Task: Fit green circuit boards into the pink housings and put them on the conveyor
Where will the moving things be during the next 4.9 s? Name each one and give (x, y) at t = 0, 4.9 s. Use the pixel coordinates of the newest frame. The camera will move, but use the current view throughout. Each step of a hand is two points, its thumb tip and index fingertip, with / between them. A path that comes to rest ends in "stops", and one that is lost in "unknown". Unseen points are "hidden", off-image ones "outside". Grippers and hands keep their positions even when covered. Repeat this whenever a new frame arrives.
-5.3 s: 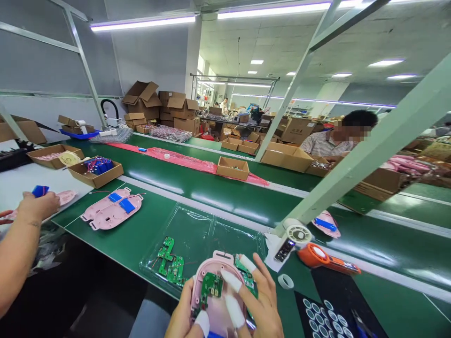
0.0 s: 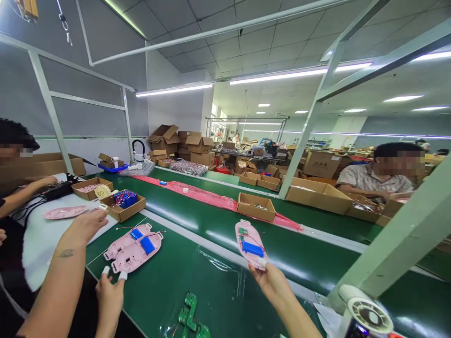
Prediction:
pink housing with blue battery: (250, 244) (368, 295)
pink housing with blue battery: (138, 253) outside
left hand: (126, 270)/(115, 265) outside
right hand: (256, 254)/(255, 257) outside

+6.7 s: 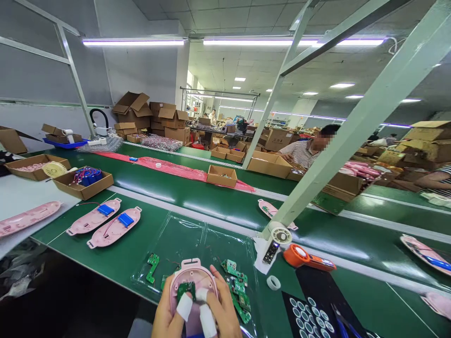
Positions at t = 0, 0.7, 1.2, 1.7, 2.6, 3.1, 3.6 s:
pink housing with blue battery: (193, 300) (188, 297) (189, 298) (191, 300) (188, 291) (175, 286) (210, 212)
green circuit board: (186, 290) (181, 276) (180, 280) (182, 285) (182, 286) (164, 271) (205, 202)
left hand: (189, 289)/(186, 274) (185, 268)/(183, 256) (182, 273)/(180, 263) (185, 278)/(179, 267) (184, 286)/(176, 273) (164, 265)/(163, 259) (103, 254)/(99, 252)

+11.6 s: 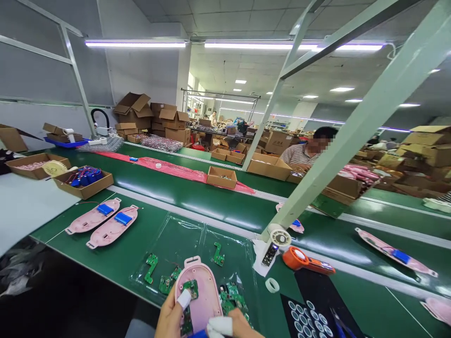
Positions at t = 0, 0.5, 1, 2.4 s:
pink housing with blue battery: (199, 300) (200, 297) (197, 290) (230, 206)
left hand: (188, 287)/(187, 275) (189, 289)/(191, 275) (191, 292)/(191, 276) (92, 258)/(91, 254)

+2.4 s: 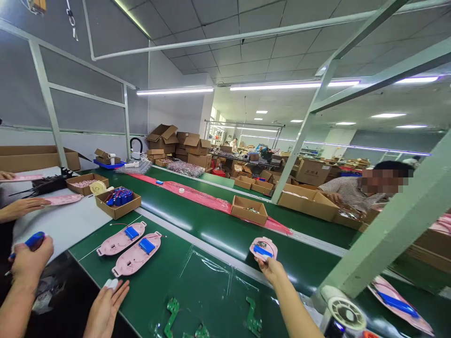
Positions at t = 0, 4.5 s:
pink housing with blue battery: (264, 250) (335, 277)
pink housing with blue battery: (137, 254) outside
left hand: (114, 287)/(115, 282) outside
right hand: (268, 243)/(261, 243) outside

